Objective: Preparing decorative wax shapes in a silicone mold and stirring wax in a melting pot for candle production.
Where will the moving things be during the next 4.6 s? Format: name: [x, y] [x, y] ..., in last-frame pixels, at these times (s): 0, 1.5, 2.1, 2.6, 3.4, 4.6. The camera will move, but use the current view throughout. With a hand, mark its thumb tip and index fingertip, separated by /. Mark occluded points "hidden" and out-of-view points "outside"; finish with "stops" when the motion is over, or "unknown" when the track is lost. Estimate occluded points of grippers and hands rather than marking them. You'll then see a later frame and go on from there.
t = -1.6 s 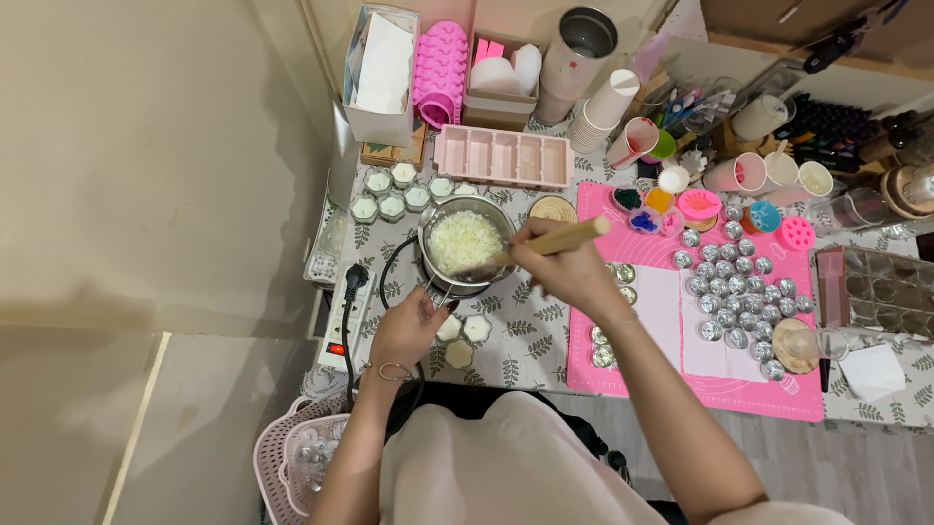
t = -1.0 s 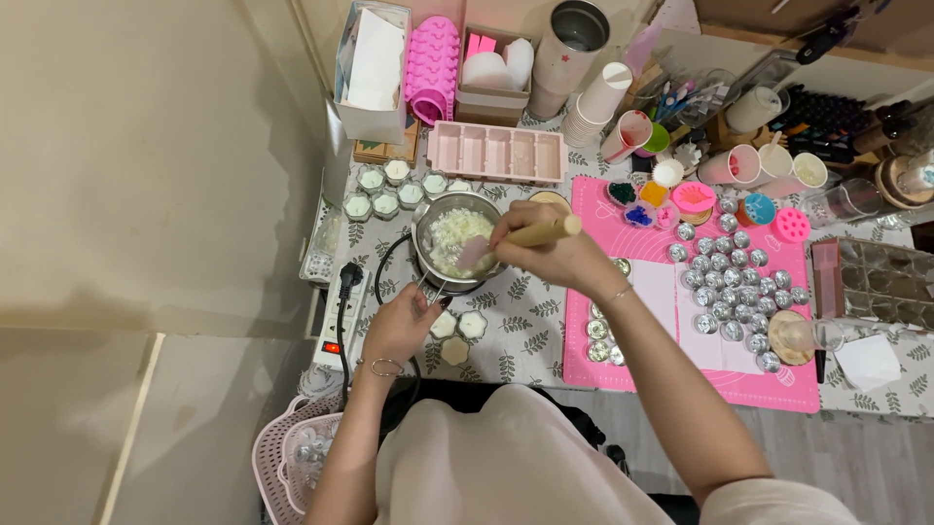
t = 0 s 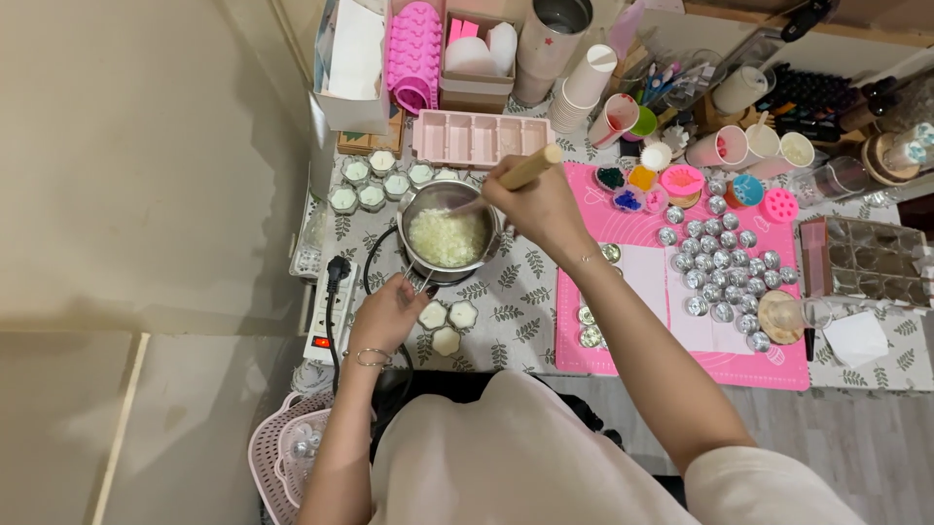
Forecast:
wooden-handled pink silicone spatula: [501, 184] [500, 210] [497, 204] [495, 206] [487, 205] [500, 202]
right hand: [486, 186]/[489, 189] [484, 204]/[481, 208] [483, 198]/[491, 202] [474, 205]/[480, 207] [463, 211]/[463, 210] [479, 200]/[486, 208]

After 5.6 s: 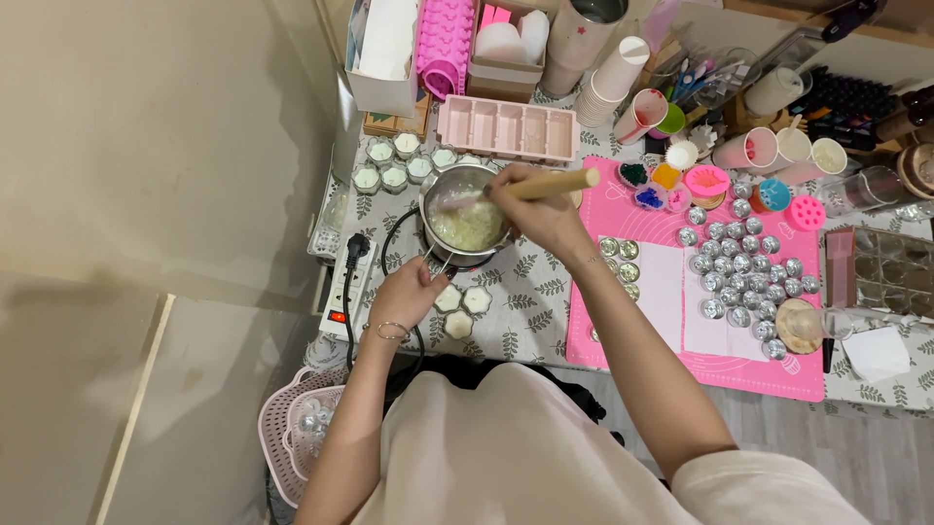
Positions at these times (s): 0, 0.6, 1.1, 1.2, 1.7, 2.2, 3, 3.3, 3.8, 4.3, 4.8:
wooden-handled pink silicone spatula: [515, 191] [523, 173] [524, 192] [495, 193] [543, 160] [519, 199] [516, 191] [543, 178] [526, 201] [522, 189] [523, 185]
right hand: [492, 192]/[491, 196] [499, 171]/[498, 172] [502, 216]/[489, 213] [476, 217]/[465, 212] [522, 166]/[527, 183] [497, 204]/[500, 210] [492, 190]/[496, 196] [523, 173]/[522, 184] [501, 213]/[498, 213] [502, 193]/[501, 190] [501, 192]/[503, 200]

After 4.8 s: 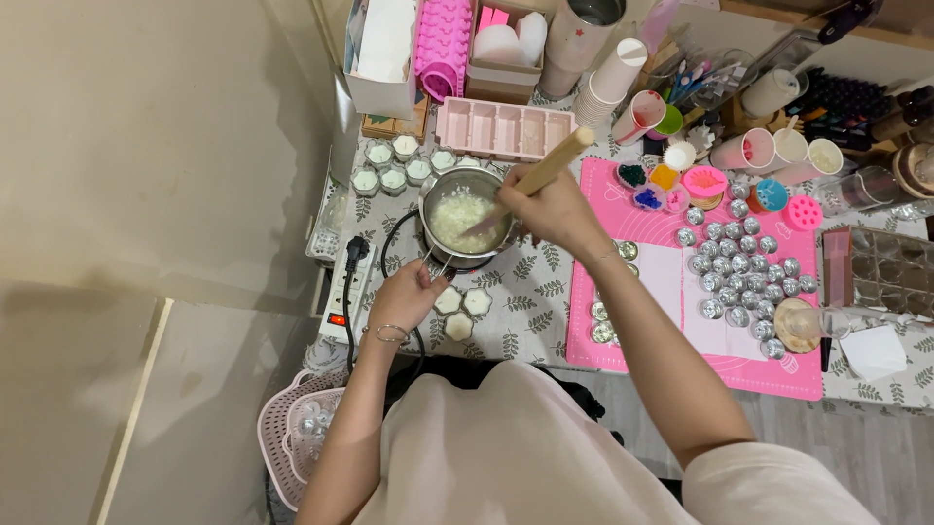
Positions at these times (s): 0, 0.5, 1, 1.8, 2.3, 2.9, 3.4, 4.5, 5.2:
wooden-handled pink silicone spatula: [525, 185] [512, 187] [532, 188] [520, 176] [528, 185] [505, 177] [526, 196] [537, 196] [524, 181]
right hand: [504, 193]/[505, 201] [491, 191]/[493, 194] [507, 195]/[507, 202] [493, 180]/[494, 180] [505, 186]/[512, 199] [483, 179]/[485, 185] [508, 223]/[492, 215] [509, 194]/[514, 196] [503, 176]/[511, 181]

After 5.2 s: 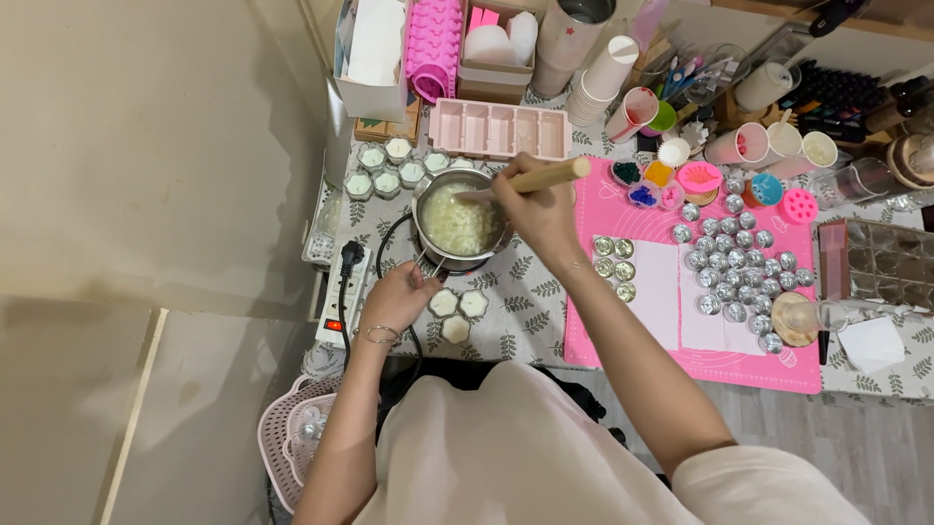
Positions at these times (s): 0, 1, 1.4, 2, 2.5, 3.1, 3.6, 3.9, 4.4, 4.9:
wooden-handled pink silicone spatula: [518, 184] [525, 202] [512, 194] [521, 183] [505, 169] [516, 195] [496, 188] [519, 191] [504, 188] [526, 200]
right hand: [498, 179]/[505, 183] [502, 223]/[496, 215] [490, 211]/[488, 203] [495, 191]/[499, 187] [481, 170]/[482, 171] [492, 209]/[496, 210] [474, 194]/[477, 190] [492, 203]/[501, 201] [482, 187]/[484, 187] [498, 212]/[501, 215]

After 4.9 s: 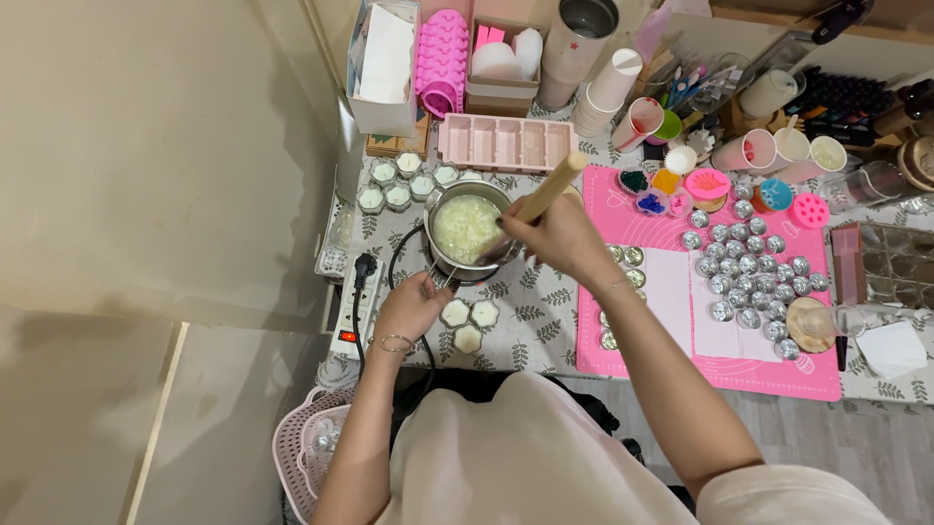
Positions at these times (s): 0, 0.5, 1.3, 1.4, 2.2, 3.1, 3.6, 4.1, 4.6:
wooden-handled pink silicone spatula: [531, 210] [514, 204] [513, 201] [511, 207] [513, 203] [515, 202] [544, 182] [511, 150] [458, 181]
right hand: [504, 222]/[507, 225] [493, 210]/[494, 208] [493, 202]/[496, 196] [489, 209]/[492, 208] [490, 204]/[492, 203] [490, 202]/[494, 198] [516, 176]/[518, 185] [491, 146]/[497, 160] [437, 194]/[444, 192]

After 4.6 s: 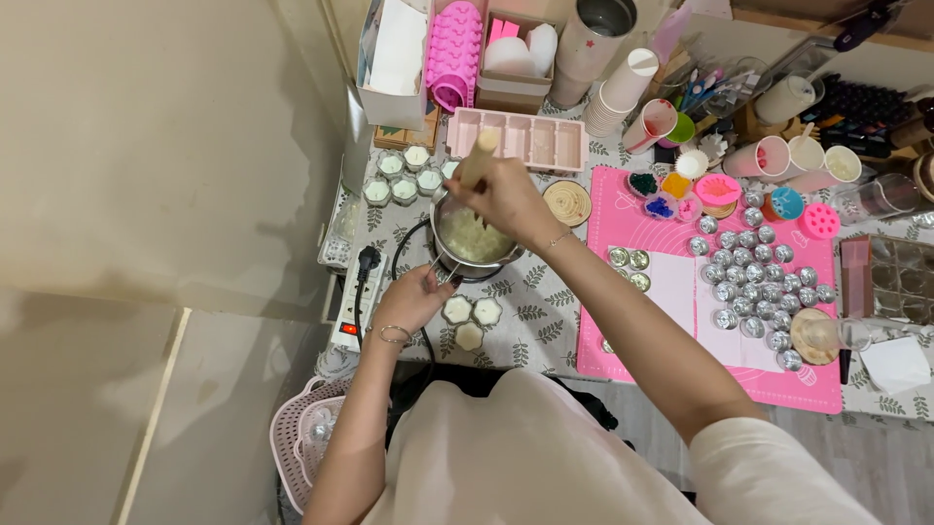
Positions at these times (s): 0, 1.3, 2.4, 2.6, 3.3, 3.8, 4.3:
wooden-handled pink silicone spatula: [470, 175] [542, 162] [557, 208] [535, 215] [566, 230] [489, 287] [465, 266]
left hand: [452, 290]/[431, 296] [451, 286]/[429, 296] [452, 287]/[430, 296] [452, 286]/[430, 296] [448, 298]/[415, 265] [483, 337]/[486, 272] [473, 301]/[478, 269]
right hand: [448, 187]/[455, 185] [519, 169]/[533, 176] [530, 202]/[533, 210] [512, 211]/[516, 220] [539, 215]/[537, 216] [475, 284]/[478, 273] [467, 291]/[481, 237]

